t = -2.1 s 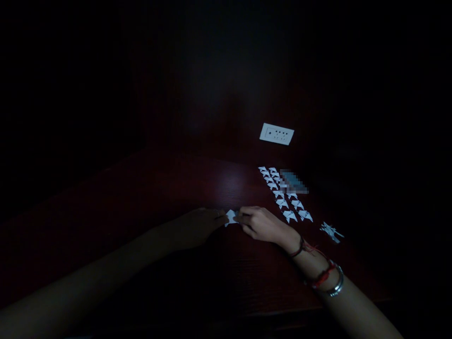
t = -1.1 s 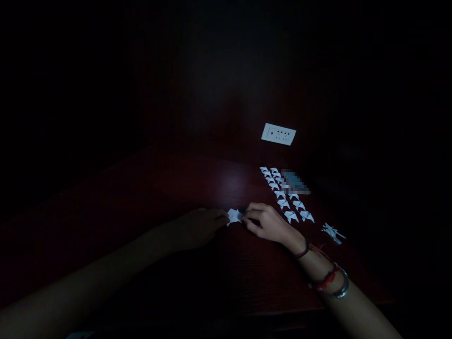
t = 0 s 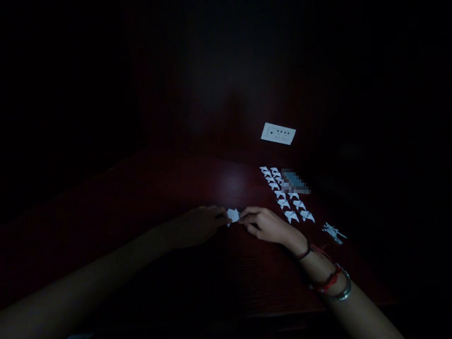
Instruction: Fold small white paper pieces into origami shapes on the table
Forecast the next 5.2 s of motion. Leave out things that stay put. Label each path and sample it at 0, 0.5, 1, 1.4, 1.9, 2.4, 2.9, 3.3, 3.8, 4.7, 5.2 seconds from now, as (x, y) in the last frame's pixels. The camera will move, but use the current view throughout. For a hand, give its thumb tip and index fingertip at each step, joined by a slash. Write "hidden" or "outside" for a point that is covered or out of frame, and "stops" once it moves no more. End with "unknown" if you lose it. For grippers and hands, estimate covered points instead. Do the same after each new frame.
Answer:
right hand: (248, 226)/(237, 224) (248, 224)/(239, 224) (247, 223)/(239, 223) (246, 225)/(237, 222) (243, 218)/(237, 204) (243, 223)/(240, 217) (244, 220)/(238, 212) (246, 224)/(239, 216) (245, 228)/(238, 224) (243, 222)/(240, 222) (245, 230)/(237, 224)

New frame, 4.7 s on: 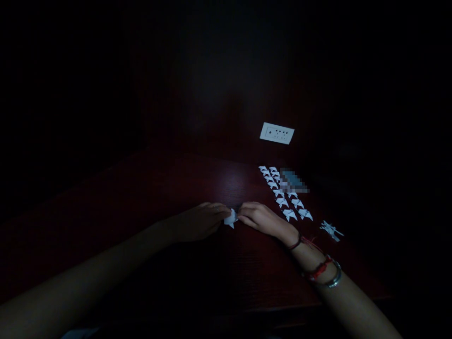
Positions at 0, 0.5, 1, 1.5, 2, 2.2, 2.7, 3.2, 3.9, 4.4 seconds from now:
left hand: (220, 224)/(234, 216) (218, 222)/(233, 215) (222, 225)/(235, 219) (223, 227)/(235, 221) (221, 229)/(235, 219) (220, 232)/(236, 224) (217, 232)/(233, 223) (222, 227)/(235, 219) (228, 223)/(235, 219) (231, 219)/(232, 218)

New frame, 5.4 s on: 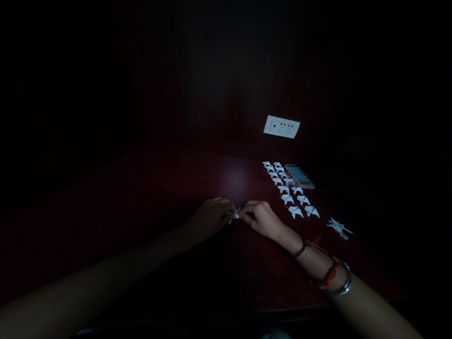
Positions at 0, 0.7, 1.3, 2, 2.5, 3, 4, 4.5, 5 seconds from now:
left hand: (234, 215)/(234, 216) (222, 220)/(236, 217) (219, 220)/(236, 217) (220, 219)/(237, 219) (219, 219)/(236, 220) stops
right hand: (243, 215)/(239, 218) (246, 222)/(237, 218) (248, 222)/(237, 218) (248, 224)/(237, 221) (247, 222)/(239, 222) (248, 223)/(240, 223) (247, 223)/(238, 221) (247, 221)/(238, 220) (248, 218)/(237, 215)

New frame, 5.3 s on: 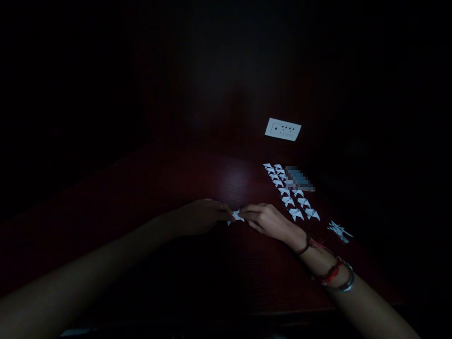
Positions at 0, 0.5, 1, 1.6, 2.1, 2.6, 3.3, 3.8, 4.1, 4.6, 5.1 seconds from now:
left hand: (219, 220)/(239, 221) (216, 218)/(237, 220) (218, 217)/(235, 220) (217, 216)/(231, 218) (232, 213)/(236, 206) (220, 212)/(232, 212) (215, 221)/(235, 220) (214, 220)/(234, 220) (225, 221)/(235, 219) (229, 209)/(235, 198) (226, 219)/(237, 213)
right hand: (249, 221)/(239, 218) (252, 223)/(239, 221) (252, 222)/(241, 222) (251, 222)/(242, 224) (241, 220)/(242, 210) (248, 221)/(239, 221) (248, 227)/(238, 228) (251, 228)/(239, 228) (251, 222)/(242, 223) (241, 214)/(238, 198) (252, 218)/(246, 217)

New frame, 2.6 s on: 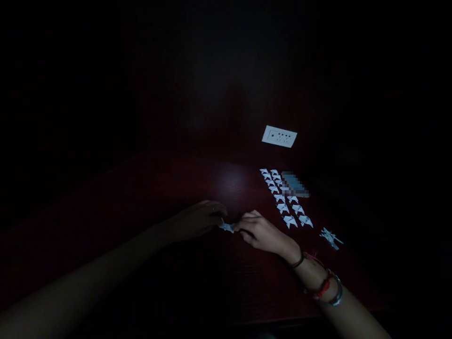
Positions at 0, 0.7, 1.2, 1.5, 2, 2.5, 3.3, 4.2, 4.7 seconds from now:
small white folded origami paper: (227, 226) (228, 228) (229, 228) (229, 228) (231, 221) (235, 223) stops
left hand: (215, 222)/(227, 223) (210, 232)/(230, 231) (209, 230)/(229, 231) (220, 231)/(230, 230) (224, 219)/(230, 207) (221, 229)/(232, 223) (220, 229)/(238, 226) (216, 229)/(236, 225) (215, 229)/(237, 226)
right hand: (243, 232)/(234, 231) (242, 238)/(232, 239) (245, 238)/(233, 239) (246, 233)/(236, 234) (236, 224)/(234, 208) (247, 229)/(240, 227) (252, 229)/(240, 229) (253, 231)/(240, 231) (250, 233)/(238, 230)

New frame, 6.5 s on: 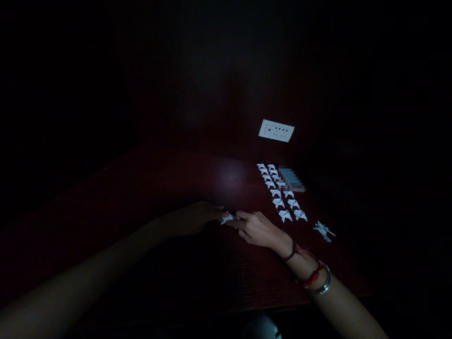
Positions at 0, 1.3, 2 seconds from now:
right hand: (241, 229)/(227, 222) (246, 224)/(233, 222) (252, 215)/(235, 210)

